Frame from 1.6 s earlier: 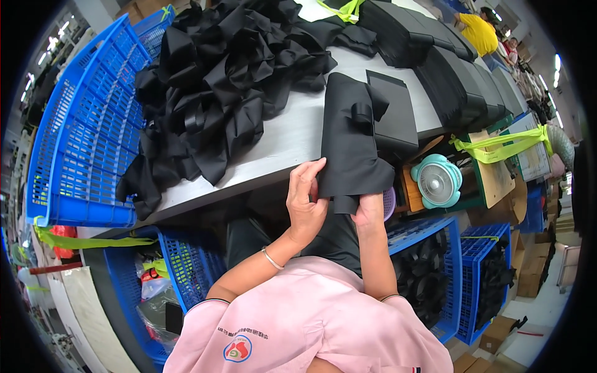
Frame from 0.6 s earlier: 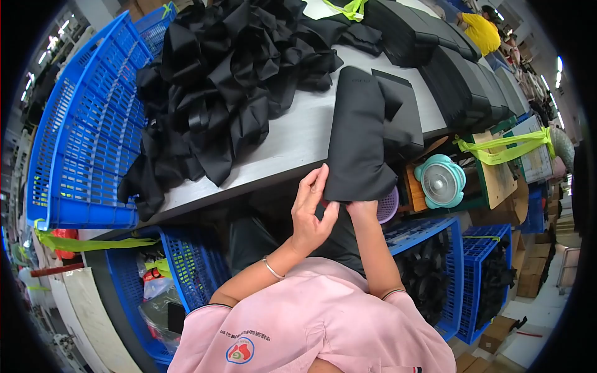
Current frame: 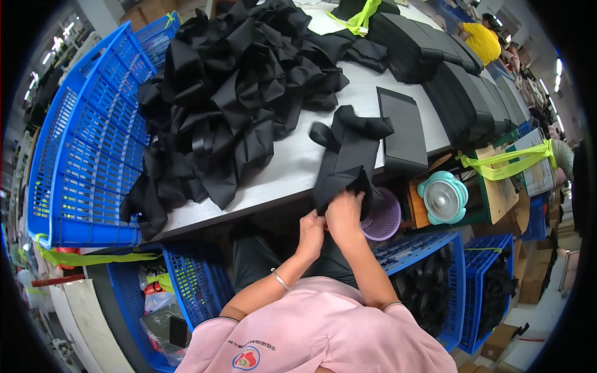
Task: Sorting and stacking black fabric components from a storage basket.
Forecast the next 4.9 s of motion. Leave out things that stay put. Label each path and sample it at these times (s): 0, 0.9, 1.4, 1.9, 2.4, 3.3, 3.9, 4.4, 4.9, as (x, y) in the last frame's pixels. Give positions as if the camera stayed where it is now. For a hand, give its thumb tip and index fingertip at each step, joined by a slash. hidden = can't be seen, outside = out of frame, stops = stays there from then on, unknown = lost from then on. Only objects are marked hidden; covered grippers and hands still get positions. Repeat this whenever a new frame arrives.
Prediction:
black fabric sleeve with strap: (348, 159) (320, 201) (313, 224) (331, 238) (366, 246) (420, 294) hidden hidden hidden
left hand: (325, 218)/(332, 211) (311, 215)/(316, 213) (307, 232)/(311, 221) (326, 239)/(340, 237) (367, 237)/(372, 229) (254, 250)/(257, 244) (269, 249)/(271, 243) (275, 250)/(277, 243) (277, 247)/(279, 241)
right hand: (327, 202)/(330, 188) (329, 260)/(328, 257) (359, 243)/(353, 235) (376, 249)/(376, 241) (402, 255)/(406, 245) (443, 278)/(452, 279) (415, 238)/(426, 226) (408, 242)/(414, 231) (397, 241)/(399, 232)

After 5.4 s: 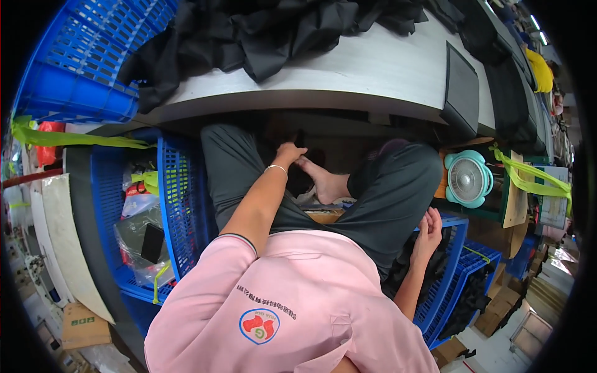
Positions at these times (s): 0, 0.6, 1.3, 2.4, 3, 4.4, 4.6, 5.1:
black fabric sleeve: (298, 173) (274, 121) (282, 125) (271, 128) (278, 121) outside stops
black fabric sleeve with strap: hidden hidden hidden hidden (353, 118) (388, 159) (396, 146) (412, 138)
left hand: (305, 150)/(294, 145) (277, 126)/(273, 122) (288, 133)/(282, 132) (270, 131)/(271, 131) (284, 128)/(280, 134) (173, 18)/(139, 16) (358, 151)/(362, 89) (390, 149)/(421, 135)
right hand: (424, 218)/(430, 209) (408, 223)/(412, 214) (389, 201)/(391, 191) (383, 193)/(383, 184) (345, 133)/(353, 120) (406, 172)/(403, 172) (407, 169)/(414, 159) (377, 185)/(384, 167)

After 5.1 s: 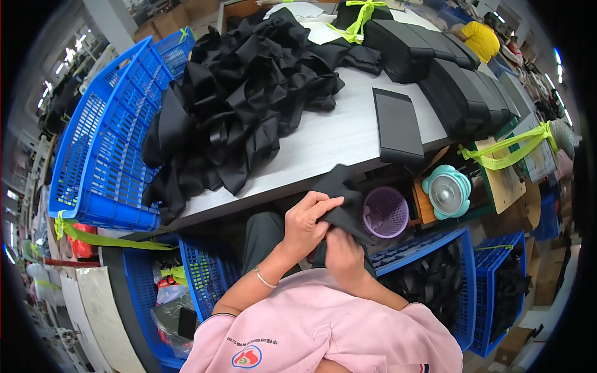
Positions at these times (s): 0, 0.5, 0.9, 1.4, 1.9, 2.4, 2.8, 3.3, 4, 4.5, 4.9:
black fabric sleeve with strap: (340, 200) (361, 221) (358, 227) (371, 189) (343, 183) (323, 195) (343, 225) (346, 242) (291, 225) (277, 239) (312, 215)
left hand: (324, 215)/(339, 198) (365, 274)/(378, 264) (333, 188)/(335, 188) (360, 241)/(360, 221) (321, 164)/(329, 168) (304, 153)/(311, 158) (345, 202)/(341, 203) (330, 213)/(343, 219) (301, 164)/(296, 150) (291, 181)/(289, 166) (307, 225)/(310, 211)
right hand: (329, 241)/(326, 228) (344, 168)/(337, 161) (340, 182)/(333, 167) (377, 146)/(368, 135) (323, 195)/(323, 179) (359, 232)/(359, 221) (353, 213)/(350, 197) (345, 199)/(344, 197) (311, 240)/(307, 243) (333, 228)/(333, 233) (379, 182)/(377, 170)

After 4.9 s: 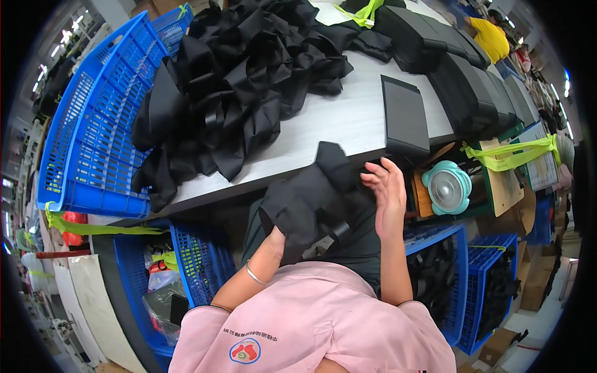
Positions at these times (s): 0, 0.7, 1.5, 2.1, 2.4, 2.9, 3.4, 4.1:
black fabric sleeve with strap: (310, 203) (311, 170) (335, 141) (330, 122) stops
flat black stiffener panel: (405, 112) (405, 112) (405, 112) (405, 112) (405, 112) (405, 112) (420, 95) (305, 182)
left hand: (304, 214)/(308, 199) (269, 178)/(289, 175) (323, 142)/(328, 133) (299, 125)/(298, 113) (312, 144)/(305, 135) (301, 148)/(282, 122) (321, 178)/(318, 161) (308, 194)/(330, 177)
right hand: (384, 175)/(382, 162) (369, 187)/(383, 186) (362, 161)/(345, 153) (352, 146)/(354, 138) (346, 148)/(354, 139) (376, 126)/(388, 115) (416, 118)/(415, 120) (350, 226)/(348, 222)

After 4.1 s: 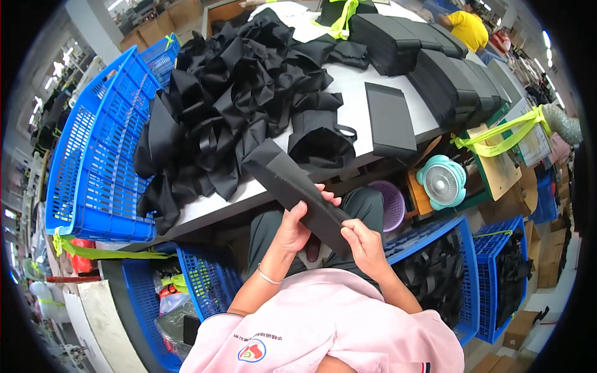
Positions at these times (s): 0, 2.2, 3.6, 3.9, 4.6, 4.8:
black fabric sleeve with strap: (320, 133) (320, 133) (340, 162) stops
flat black stiffener panel: (298, 194) (311, 208) (338, 223) (342, 221) hidden hidden
left hand: (301, 203)/(321, 187) (317, 216)/(330, 204) (322, 217)/(306, 182) (318, 211)/(323, 184) (324, 213)/(327, 185) (325, 216)/(320, 185)
right hand: (345, 230)/(343, 227) (335, 239)/(337, 218) (349, 184)/(341, 175) (354, 185)/(344, 176) (350, 185)/(337, 179) (349, 185)/(337, 177)

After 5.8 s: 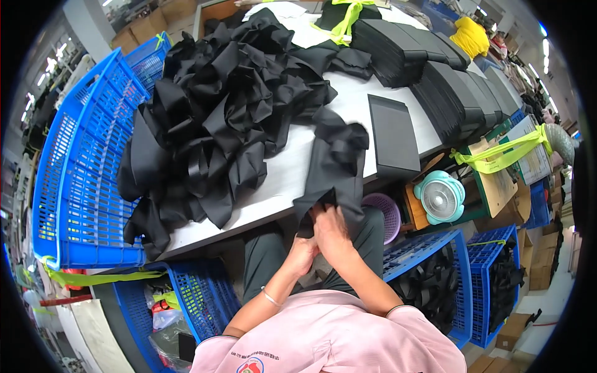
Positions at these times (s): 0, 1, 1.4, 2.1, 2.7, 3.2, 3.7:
black fabric sleeve with strap: (333, 173) (319, 247) (337, 282) (375, 278) (427, 324) (432, 300) hidden
left hand: (320, 231)/(320, 223) (295, 238)/(302, 232) (305, 247)/(309, 233) (350, 261)/(354, 255) (344, 284)/(343, 276) (323, 268)/(324, 263) (324, 270)/(330, 262)
right hand: (311, 219)/(309, 212) (366, 265)/(365, 259) (359, 279)/(354, 273) (391, 277)/(392, 268) (435, 332)/(441, 327) (410, 302)/(413, 297) (329, 134)/(323, 122)

